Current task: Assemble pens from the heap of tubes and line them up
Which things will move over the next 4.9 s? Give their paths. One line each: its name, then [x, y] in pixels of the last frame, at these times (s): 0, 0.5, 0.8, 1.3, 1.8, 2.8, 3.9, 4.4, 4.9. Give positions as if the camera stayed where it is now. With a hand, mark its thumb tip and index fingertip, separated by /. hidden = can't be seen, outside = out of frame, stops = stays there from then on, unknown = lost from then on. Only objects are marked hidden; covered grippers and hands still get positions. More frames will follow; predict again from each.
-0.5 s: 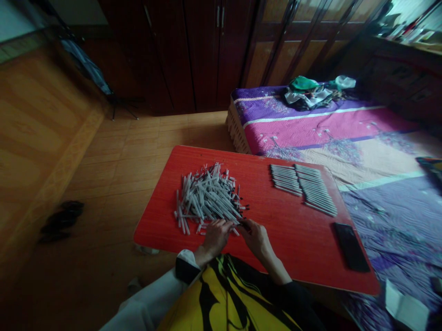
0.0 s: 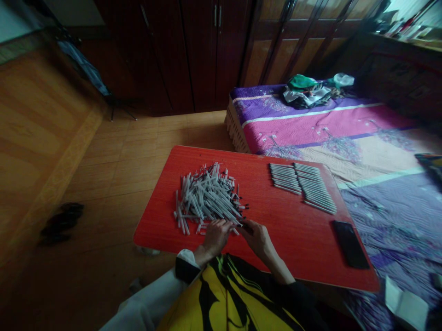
right hand: [239, 227]/[236, 224] [240, 226]/[238, 228] [241, 227]/[238, 226] [240, 227]/[238, 226] [240, 227]/[239, 231] [241, 226]/[239, 231] [239, 223]/[237, 227] [238, 221]/[237, 225] [243, 209]/[241, 209]

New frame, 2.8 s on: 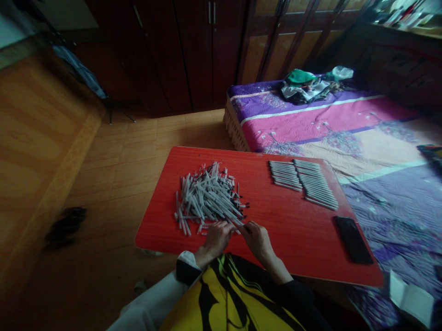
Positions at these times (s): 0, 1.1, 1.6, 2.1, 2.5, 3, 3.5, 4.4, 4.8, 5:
translucent grey pen tube: [233, 227] [234, 226] [233, 224] [228, 226] [225, 226] [213, 210] [226, 211] [239, 218] [257, 208] [281, 199]
left hand: [234, 230]/[234, 231] [232, 230]/[236, 230] [232, 229]/[234, 230] [230, 230]/[230, 230] [229, 228]/[229, 228] [217, 203]/[219, 204] [227, 205]/[225, 205] [234, 211]/[234, 211] [250, 225]/[244, 218] [241, 233]/[237, 229]
right hand: [241, 226]/[239, 230] [240, 223]/[237, 227] [238, 221]/[238, 225] [243, 209]/[241, 208] [242, 208]/[241, 210] [245, 217]/[242, 217] [248, 225]/[245, 222] [250, 226]/[245, 226] [270, 216]/[266, 217] [293, 205]/[288, 204]

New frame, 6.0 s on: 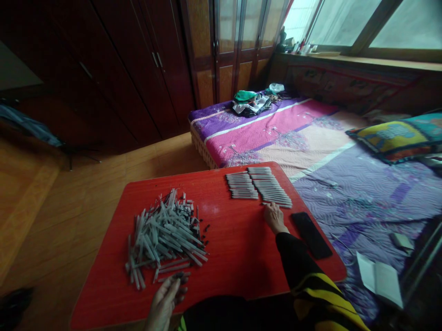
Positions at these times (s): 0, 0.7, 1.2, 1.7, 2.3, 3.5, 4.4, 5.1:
translucent grey pen tube: hidden hidden hidden hidden hidden [192, 235] [167, 243] [173, 238]
left hand: [182, 281]/[181, 275] [174, 284]/[175, 280] [170, 279]/[171, 277] [165, 273]/[167, 273] [171, 290]/[178, 279] [174, 272]/[164, 255] [168, 242]/[172, 241] [175, 241]/[178, 238]
right hand: [269, 208]/[267, 208] [272, 206]/[269, 205] [222, 230]/[222, 230] [197, 230]/[197, 229] [197, 241]/[198, 240] [195, 249]/[196, 246] [200, 234]/[197, 230] [195, 237]/[196, 236]

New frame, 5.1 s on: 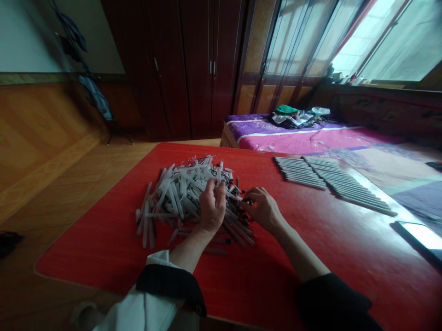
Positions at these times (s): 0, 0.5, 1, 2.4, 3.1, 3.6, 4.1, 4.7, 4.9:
translucent grey pen tube: [219, 181] [218, 181] [217, 182] [249, 199] [212, 178] [222, 182] [224, 183] [234, 187] [245, 193]
left hand: [224, 183]/[225, 186] [223, 182]/[224, 186] [222, 182]/[224, 186] [250, 206]/[249, 204] [215, 182]/[221, 187] [223, 185]/[228, 187] [227, 186]/[230, 190] [235, 191]/[237, 191] [243, 199]/[245, 196]
right hand: [241, 203]/[241, 203] [238, 209]/[238, 210] [238, 208]/[236, 208] [269, 184]/[270, 184] [282, 179]/[250, 183] [255, 201]/[249, 199] [252, 200]/[248, 200] [253, 197]/[248, 196] [261, 190]/[257, 185]

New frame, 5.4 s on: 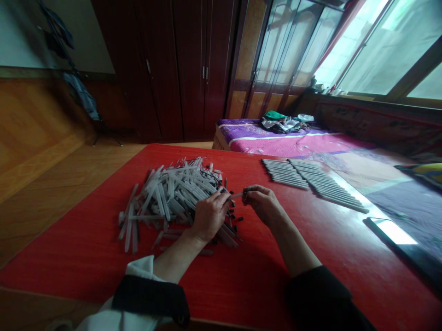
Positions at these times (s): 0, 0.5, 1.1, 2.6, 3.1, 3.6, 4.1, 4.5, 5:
right hand: [247, 193]/[246, 191] [246, 195]/[243, 191] [245, 191]/[244, 187] [241, 192]/[239, 190] [241, 191]/[239, 192] [239, 190]/[238, 197] [242, 189]/[236, 191] [240, 191]/[236, 191] [240, 190]/[238, 198]

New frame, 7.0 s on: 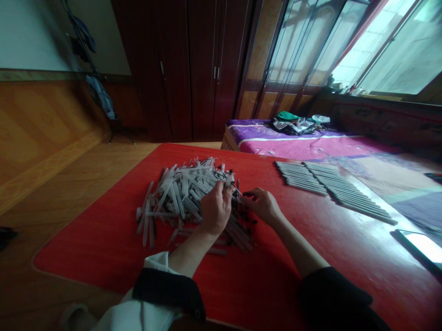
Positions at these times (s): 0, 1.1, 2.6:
translucent grey pen tube: [227, 188] [219, 183] [226, 187]
left hand: [231, 187]/[231, 188] [224, 179]/[222, 182] [227, 181]/[224, 184]

